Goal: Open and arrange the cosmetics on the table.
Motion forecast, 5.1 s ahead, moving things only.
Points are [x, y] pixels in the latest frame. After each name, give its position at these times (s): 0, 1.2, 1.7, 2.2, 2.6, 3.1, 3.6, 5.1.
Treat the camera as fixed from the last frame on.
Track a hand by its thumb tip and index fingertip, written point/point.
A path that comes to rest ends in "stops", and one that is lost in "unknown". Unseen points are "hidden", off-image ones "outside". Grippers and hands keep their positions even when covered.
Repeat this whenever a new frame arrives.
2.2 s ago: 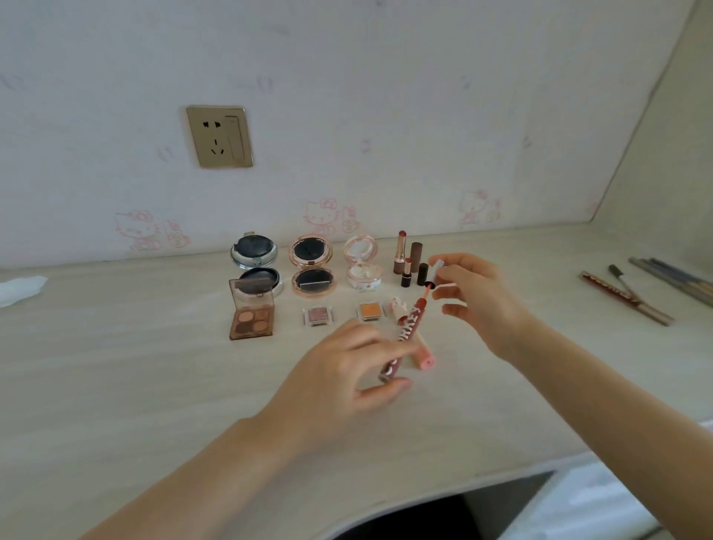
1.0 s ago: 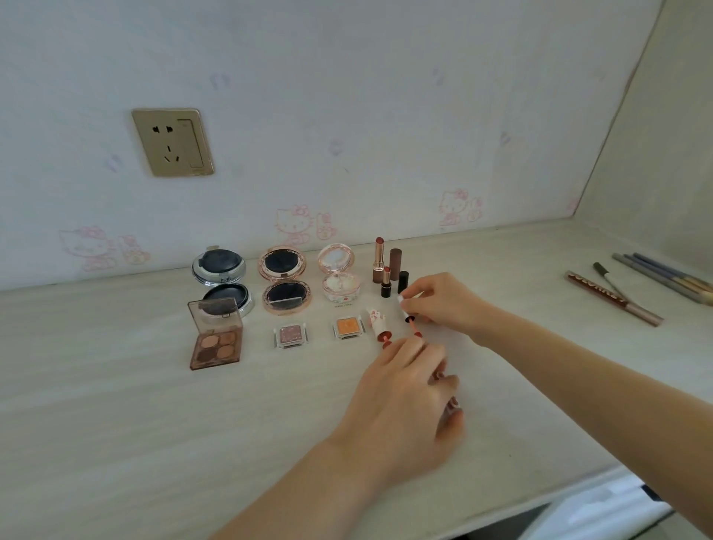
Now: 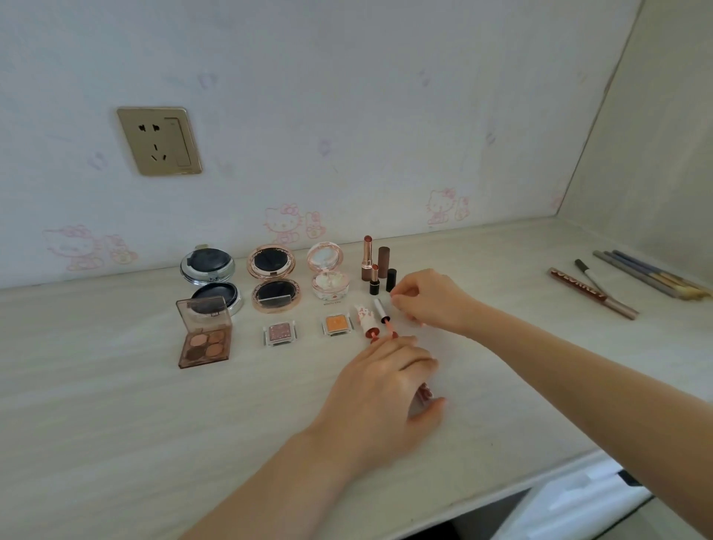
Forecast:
red lip gloss with white cap: [396, 336] [412, 362] stops
brown lip gloss with rose-gold cap: [590, 293] [601, 288] [598, 295] [578, 275] [496, 275] [314, 339] [253, 372] [241, 387]
left hand: [444, 398]/[437, 371] [549, 281]/[576, 262] [557, 281]/[565, 279] [538, 266]/[538, 265] [458, 279]/[462, 267] [295, 345]/[296, 330] [244, 387]/[235, 371] [245, 385]/[244, 365]
right hand: [397, 296]/[390, 301] [624, 302]/[623, 294] [610, 301]/[612, 304] [596, 281]/[591, 281] [526, 275]/[515, 286] [364, 317]/[363, 341] [310, 339]/[299, 348] [312, 350]/[283, 370]

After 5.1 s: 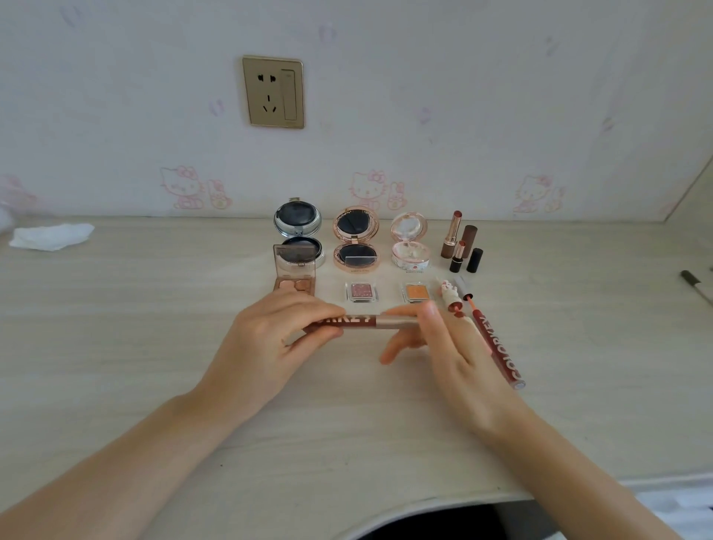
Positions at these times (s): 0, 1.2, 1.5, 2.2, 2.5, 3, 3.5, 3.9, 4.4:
left hand: [343, 327]/[341, 310] [345, 333]/[347, 314] [345, 335]/[348, 316] [342, 333]/[344, 314] [344, 334]/[346, 315] [340, 330]/[342, 312] [334, 327]/[337, 306] [333, 327]/[337, 304] [349, 336]/[355, 295]
right hand: [420, 302]/[379, 320] [388, 337]/[392, 315] [403, 312]/[392, 346] [398, 321]/[391, 323] [399, 315]/[402, 294] [392, 331]/[392, 314] [405, 320]/[396, 302] [413, 309]/[408, 294] [451, 291]/[444, 274]

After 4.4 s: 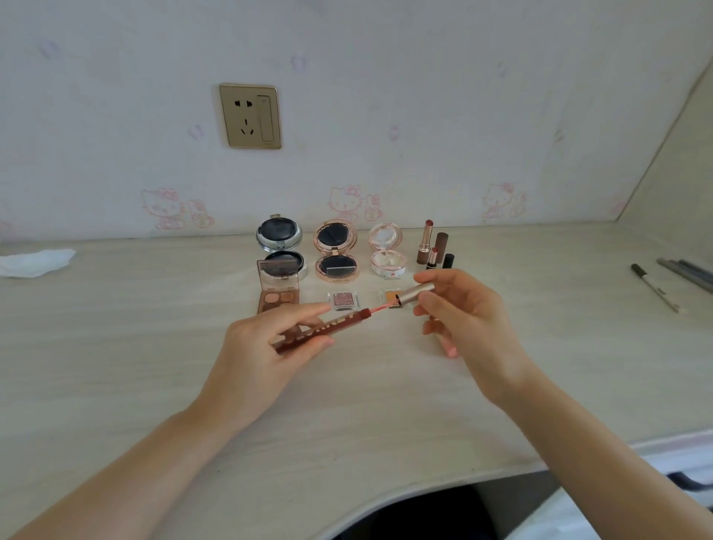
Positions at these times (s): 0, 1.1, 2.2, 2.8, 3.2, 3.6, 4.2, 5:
brown lip gloss with rose-gold cap: [349, 320] [522, 317] [472, 314] [474, 333] stops
white eyeliner pen: [657, 289] [657, 289] [657, 289] [657, 289] [657, 289] [657, 289] [650, 289] [603, 284]
dark gray eyeliner cap: [638, 271] [638, 271] [638, 271] [638, 271] [638, 271] [638, 271] [628, 277] [569, 265]
left hand: [332, 342]/[336, 303] [548, 393]/[551, 372] [525, 376]/[519, 372] [533, 357]/[528, 354] [584, 307]/[585, 305] [628, 283]/[633, 273] [617, 264]/[625, 271] [574, 263]/[577, 264]
right hand: [424, 295]/[416, 279] [503, 261]/[490, 256] [447, 281]/[441, 277] [528, 300]/[514, 289] [640, 318]/[625, 304] [691, 300]/[684, 289] [681, 294]/[667, 293] [627, 306]/[619, 303]

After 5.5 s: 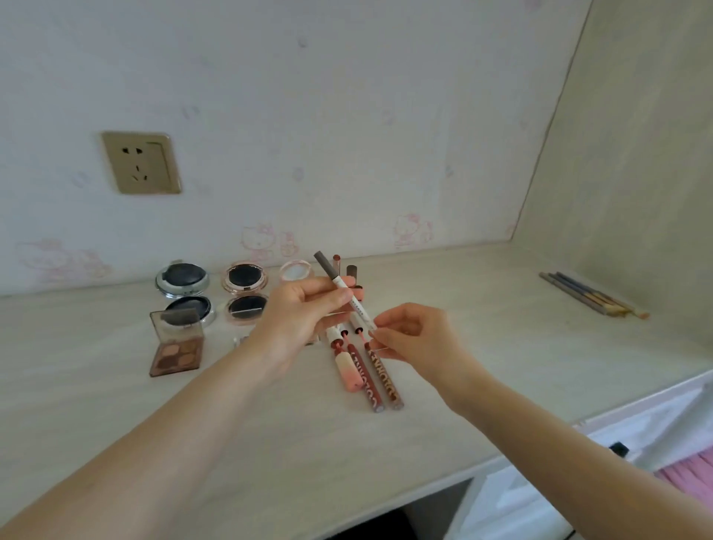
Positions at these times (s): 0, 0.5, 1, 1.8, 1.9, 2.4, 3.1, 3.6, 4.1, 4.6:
white eyeliner pen: [351, 298] [250, 329] [235, 365] [239, 373] [240, 372] [248, 380] [241, 384] [226, 388] [232, 362] [298, 330]
dark gray eyeliner cap: [325, 265] [252, 279] [257, 355] [265, 366] [266, 365] [261, 377] [257, 379] [255, 378] [291, 343] [367, 311]
left hand: [348, 291]/[355, 284] [252, 309]/[259, 305] [241, 370]/[248, 354] [238, 376]/[236, 373] [239, 376]/[237, 373] [239, 386]/[239, 383] [254, 385]/[228, 400] [249, 399]/[208, 408] [208, 373]/[233, 348] [307, 328]/[305, 301]
right hand: [376, 334]/[374, 327] [273, 356]/[263, 358] [261, 345]/[250, 349] [269, 364]/[258, 363] [271, 365]/[260, 360] [262, 375]/[250, 378] [252, 374]/[238, 374] [255, 380]/[239, 369] [288, 349]/[272, 336] [367, 317]/[357, 306]

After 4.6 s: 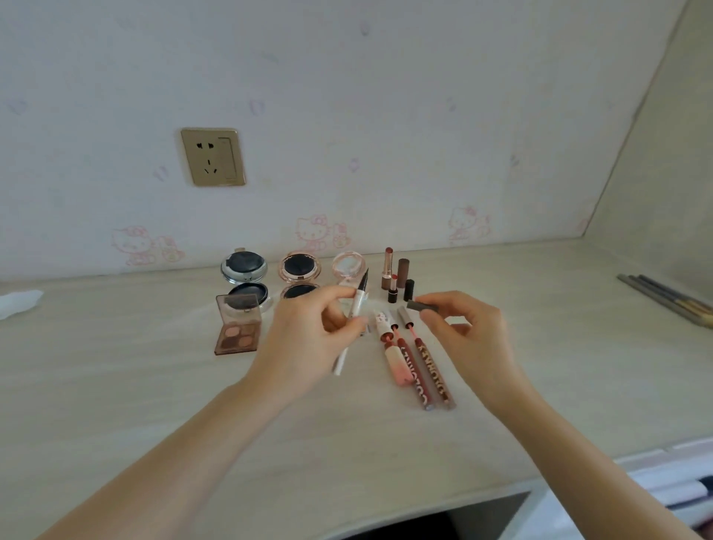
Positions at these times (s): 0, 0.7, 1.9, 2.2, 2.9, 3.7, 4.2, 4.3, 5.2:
white eyeliner pen: [352, 321] [457, 374] [436, 329] [427, 321] [431, 329] [436, 339] stops
dark gray eyeliner cap: [422, 306] [474, 331] [468, 348] [449, 342] [446, 341] stops
gray eyebrow pencil: [658, 299] [658, 299] [658, 299] [658, 299] [658, 299] [658, 299] [655, 297] [651, 308] [592, 298]
left hand: [362, 319]/[362, 292] [464, 334]/[461, 328] [468, 364]/[458, 346] [454, 354]/[445, 341] [468, 334]/[458, 319] [635, 300]/[629, 286] [637, 285]/[639, 275] [635, 284]/[632, 282] [559, 285]/[563, 285]
right hand: [423, 312]/[414, 300] [484, 334]/[472, 325] [483, 351]/[461, 337] [464, 341]/[444, 329] [500, 336]/[488, 313] [695, 328]/[685, 311] [688, 316]/[677, 307] [687, 315]/[672, 310] [648, 310]/[632, 306]

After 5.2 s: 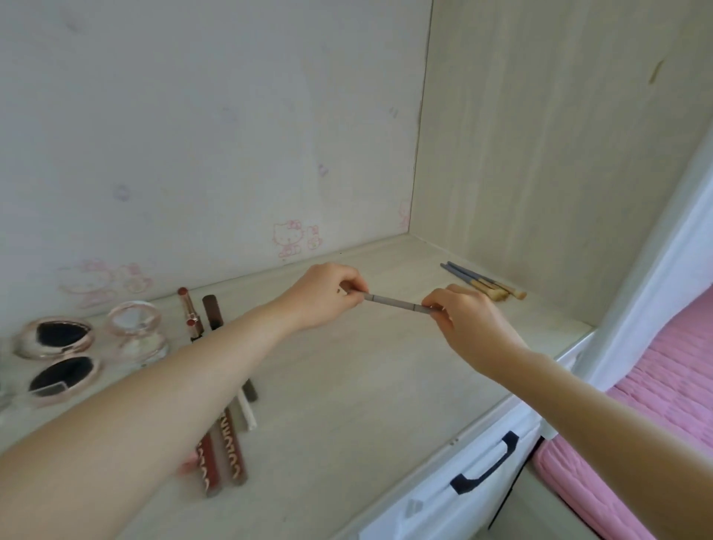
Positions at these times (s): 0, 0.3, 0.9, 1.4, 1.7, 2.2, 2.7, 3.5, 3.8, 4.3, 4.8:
gray eyebrow pencil: [392, 302] [322, 329] [44, 407] outside outside outside outside outside outside outside [104, 474]
gray eyebrow pencil cap: [350, 291] [276, 306] outside outside outside [19, 444] [38, 483] [22, 501] [51, 478] [105, 433] [221, 372]
left hand: [362, 295]/[366, 295] [286, 311]/[290, 312] [40, 398]/[60, 385] outside outside outside outside outside outside outside [131, 435]/[132, 429]
right hand: [432, 306]/[424, 303] [366, 342]/[356, 338] [119, 452]/[92, 450] [3, 520]/outside [32, 450]/[25, 432] outside [56, 479]/[43, 463] [63, 481]/[36, 478] [70, 463]/[58, 457] [109, 437]/[92, 424] [222, 381]/[206, 358]

